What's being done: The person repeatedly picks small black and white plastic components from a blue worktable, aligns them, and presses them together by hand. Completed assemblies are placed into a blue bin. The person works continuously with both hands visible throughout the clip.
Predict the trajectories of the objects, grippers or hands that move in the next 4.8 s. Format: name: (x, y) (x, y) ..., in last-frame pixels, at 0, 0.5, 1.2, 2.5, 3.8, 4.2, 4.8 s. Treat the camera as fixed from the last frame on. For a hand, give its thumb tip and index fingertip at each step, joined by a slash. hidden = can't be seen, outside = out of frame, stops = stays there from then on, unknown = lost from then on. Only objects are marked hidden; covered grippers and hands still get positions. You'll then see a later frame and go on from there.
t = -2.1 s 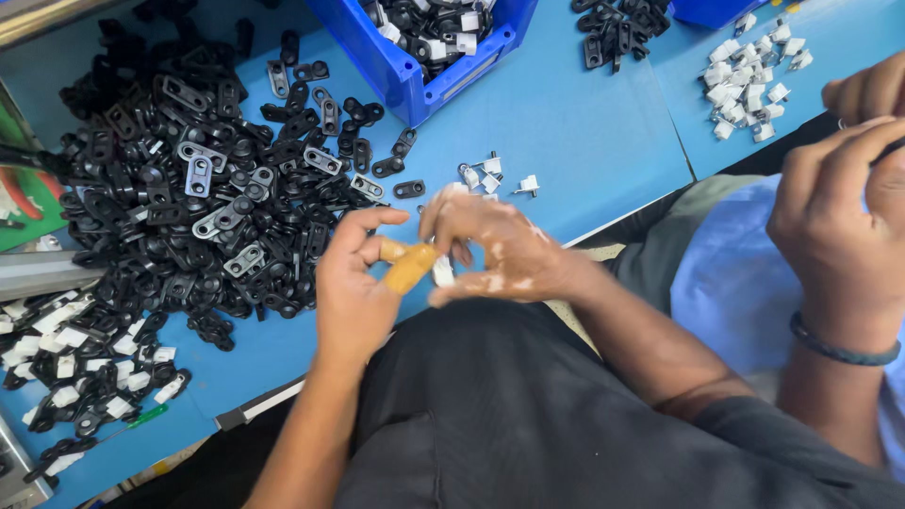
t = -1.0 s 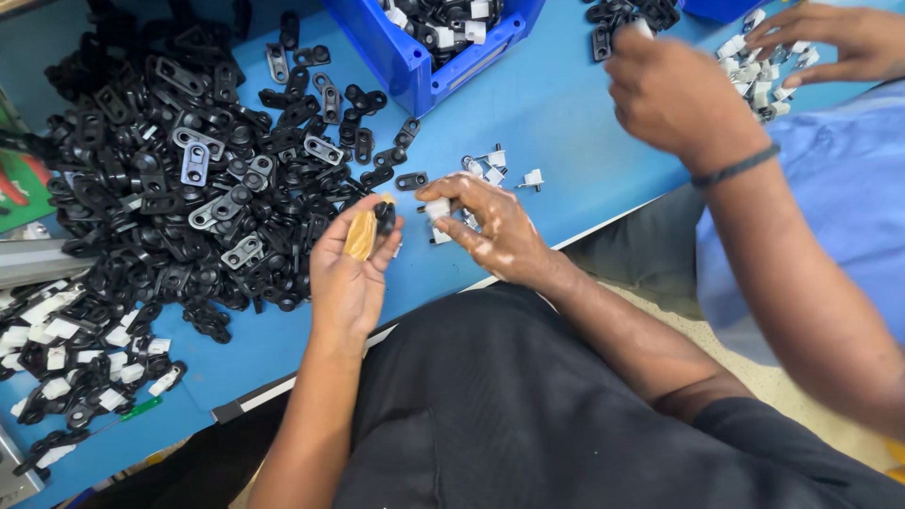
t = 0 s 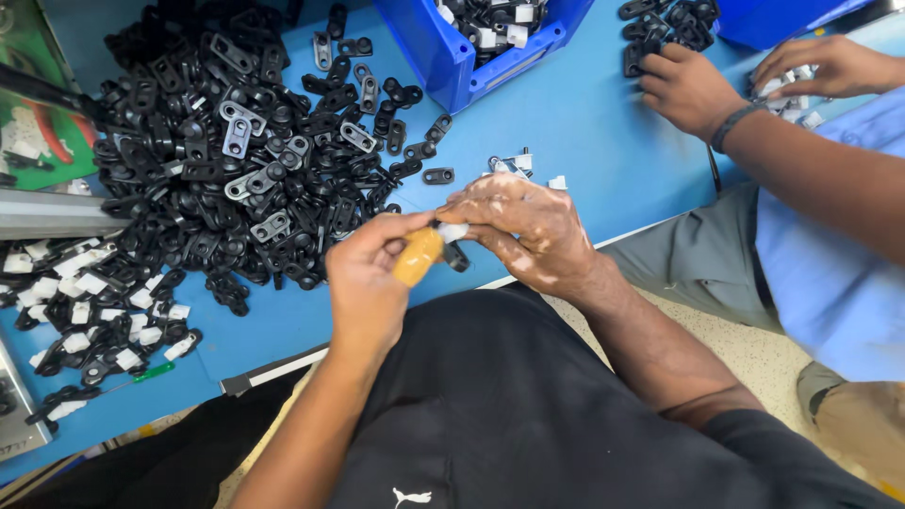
black two-hole plastic plate: (450, 249) (440, 229) (463, 219) (418, 249) (463, 240) hidden hidden
small white plastic component: (452, 230) (450, 221) (477, 226) (429, 264) (472, 252) hidden hidden
black two-hole plastic plate: (438, 175) (438, 175) (438, 175) (438, 175) (438, 175) (438, 175) (430, 214)
small white plastic component: hidden hidden hidden hidden (444, 229) (444, 229) (447, 208)
left hand: (434, 240)/(429, 217) (433, 242)/(425, 199) (460, 218)/(432, 178) (400, 234)/(371, 212) (385, 232)/(383, 206) (425, 189)/(415, 163) (431, 229)/(428, 186)
right hand: (465, 233)/(451, 211) (450, 239)/(454, 205) (462, 251)/(474, 215) (421, 286)/(423, 239) (466, 286)/(451, 237) (454, 236)/(441, 208) (455, 210)/(439, 189)

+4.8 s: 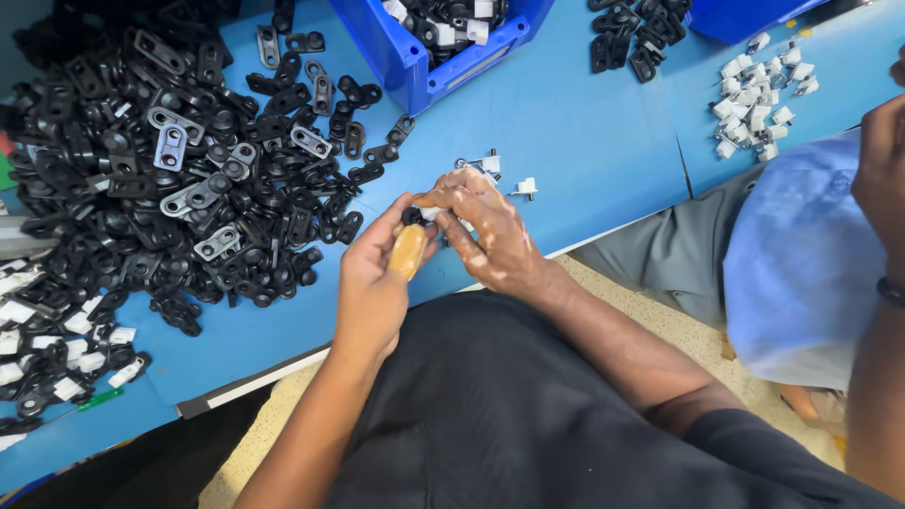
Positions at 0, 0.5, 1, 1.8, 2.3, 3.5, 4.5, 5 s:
black two-hole plastic plate: (414, 221) (418, 252) (411, 234) (437, 256) (447, 253) (435, 262) (437, 234) (438, 249)
small white plastic component: (433, 215) (432, 237) (421, 241) (451, 253) (484, 256) (430, 280) (453, 258) (446, 276)
left hand: (416, 236)/(412, 192) (405, 250)/(419, 233) (398, 272)/(381, 209) (420, 254)/(404, 222) (419, 270)/(409, 237) (422, 234)/(392, 219) (410, 240)/(381, 227) (392, 238)/(384, 216)
right hand: (441, 217)/(424, 195) (444, 247)/(434, 235) (432, 255)/(433, 224) (438, 276)/(448, 234) (456, 281)/(462, 256) (430, 299)/(461, 269) (439, 260)/(445, 242) (426, 300)/(443, 250)

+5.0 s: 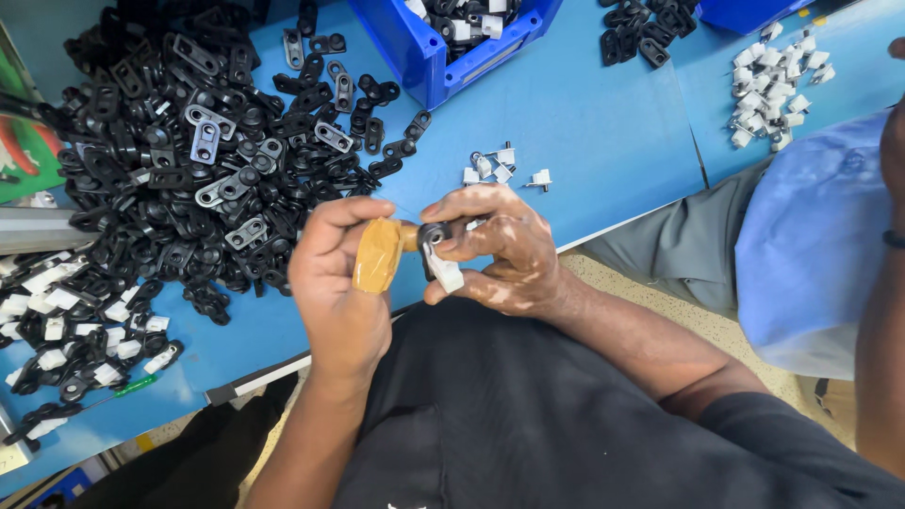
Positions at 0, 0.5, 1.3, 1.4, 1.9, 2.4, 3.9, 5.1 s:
black two-hole plastic plate: (434, 246) (431, 250) (444, 243) (447, 250) (456, 236) (466, 250) hidden hidden
small white plastic component: (447, 273) (438, 290) (441, 276) (451, 278) (460, 264) (479, 271) hidden hidden
black two-hole plastic plate: hidden hidden hidden hidden hidden hidden (384, 224) (414, 228)
small white plastic component: hidden hidden hidden hidden hidden hidden (436, 267) (431, 226)
left hand: (391, 236)/(383, 214) (428, 252)/(397, 212) (422, 246)/(405, 231) (398, 235)/(396, 224) (443, 263)/(433, 227) (402, 301)/(428, 249) (358, 225)/(371, 198) (416, 244)/(405, 204)
right hand: (427, 297)/(443, 247) (427, 307)/(444, 257) (424, 311)/(454, 252) (427, 311)/(459, 250) (444, 305)/(471, 243) (459, 309)/(486, 245) (437, 278)/(415, 262) (433, 245)/(432, 205)

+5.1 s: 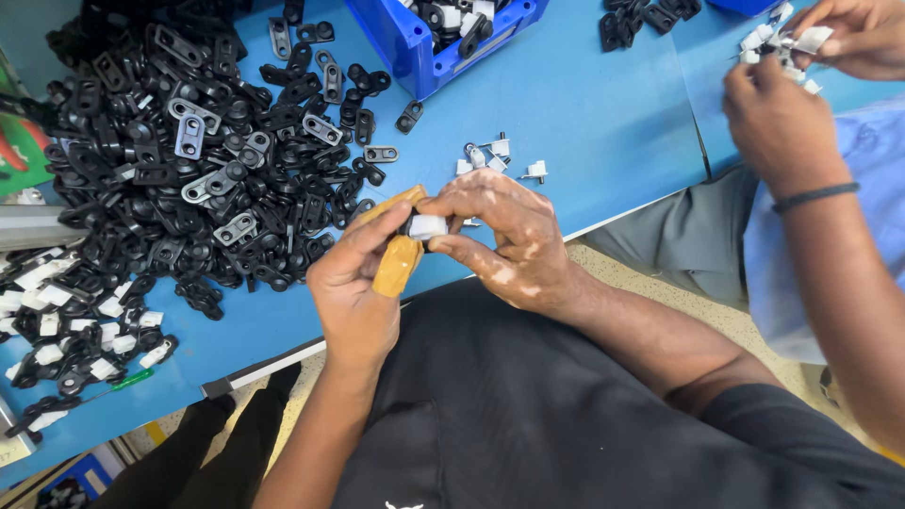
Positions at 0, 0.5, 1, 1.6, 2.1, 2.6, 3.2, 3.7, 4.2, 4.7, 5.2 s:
black two-hole plastic plate: (412, 229) (421, 243) (413, 225) (426, 223) (419, 222) (439, 251) (461, 222) (444, 230) hidden hidden hidden
small white plastic component: (428, 226) (427, 231) (425, 232) (446, 213) (457, 217) (436, 278) (469, 242) (454, 253) hidden hidden hidden
black two-hole plastic plate: hidden hidden hidden hidden hidden hidden hidden hidden hidden (368, 173) (428, 232)
left hand: (414, 245)/(402, 204) (419, 254)/(399, 217) (404, 239)/(379, 200) (404, 247)/(381, 229) (395, 248)/(367, 230) (418, 250)/(399, 220) (377, 215)/(377, 199) (434, 258)/(467, 186) (354, 169)/(335, 148) (367, 185)/(367, 165) (404, 208)/(425, 214)
right hand: (431, 246)/(429, 205) (438, 235)/(427, 211) (423, 250)/(431, 208) (434, 244)/(441, 194) (431, 244)/(432, 211) (425, 286)/(449, 248) (455, 267)/(492, 183) (452, 263)/(475, 205) (453, 66)/outside (464, 234)/(449, 216) (459, 223)/(452, 190)

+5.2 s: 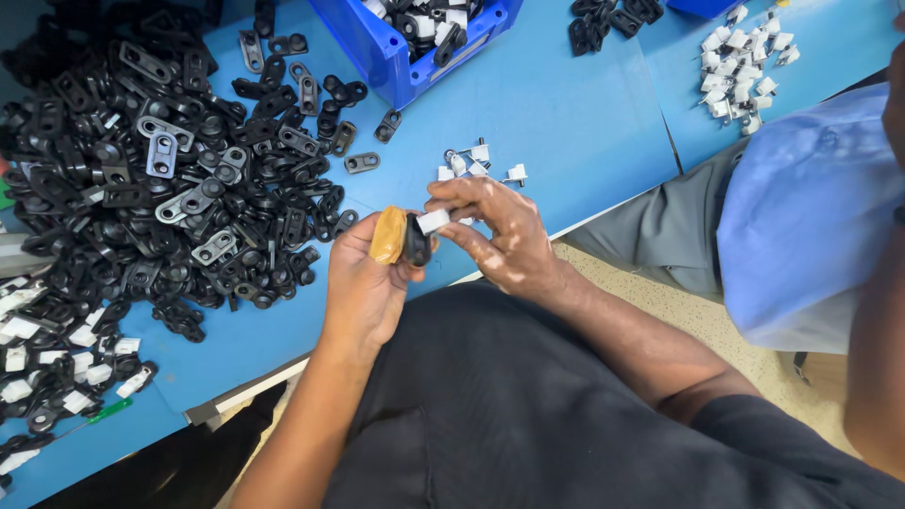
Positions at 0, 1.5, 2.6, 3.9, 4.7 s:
black two-hole plastic plate: (416, 240) (428, 227) (423, 224) (632, 55) hidden
small white plastic component: (433, 221) (443, 218) (424, 259) (690, 70) hidden
black two-hole plastic plate: hidden hidden hidden (343, 199) (367, 217)
small white plastic component: hidden hidden hidden (482, 225) (444, 202)
left hand: (391, 218)/(412, 223) (413, 235)/(393, 216) (389, 224)/(369, 217) (354, 197)/(348, 177) (352, 221)/(352, 196)
right hand: (445, 230)/(437, 199) (431, 246)/(442, 201) (430, 273)/(427, 236) (489, 132)/(534, 46) (441, 209)/(438, 190)

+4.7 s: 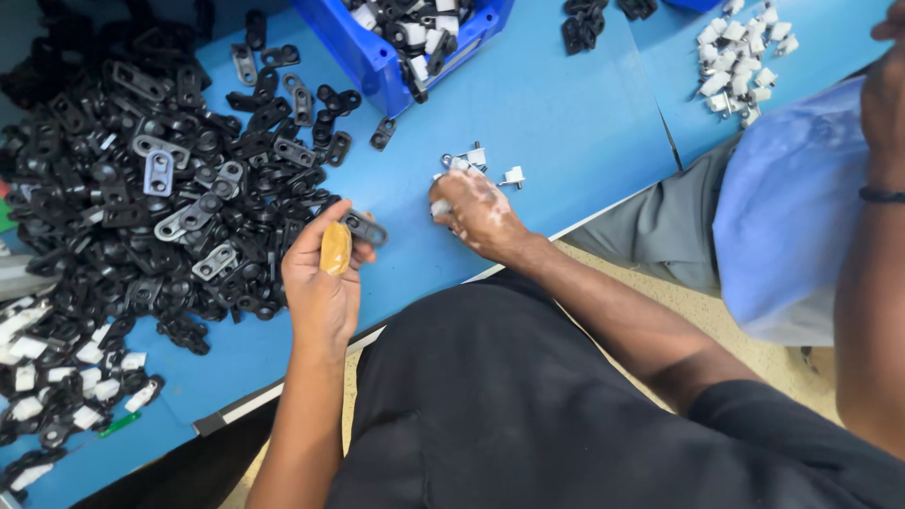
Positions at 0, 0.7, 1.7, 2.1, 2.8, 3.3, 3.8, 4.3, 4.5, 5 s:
black two-hole plastic plate: (363, 228) (398, 256) (417, 246) (445, 235) (426, 235) (424, 243) (435, 247) (423, 254) (439, 242) (454, 249)
small white plastic component: (440, 209) (404, 239) (437, 240) (468, 236) (451, 240) (442, 259) (442, 271) (430, 273) (440, 262) (455, 273)
left hand: (349, 233)/(348, 208) (387, 242)/(380, 230) (408, 252)/(384, 222) (432, 249)/(423, 228) (413, 248)/(399, 239) (397, 257)/(387, 230) (424, 250)/(416, 230) (368, 234)/(389, 224) (407, 241)/(411, 219) (429, 266)/(419, 243)
right hand: (438, 216)/(433, 198) (419, 241)/(400, 225) (434, 263)/(442, 226) (437, 260)/(458, 217) (423, 250)/(433, 232) (426, 287)/(451, 237) (418, 299)/(445, 249) (419, 307)/(441, 238) (427, 304)/(456, 214) (440, 288)/(461, 228)

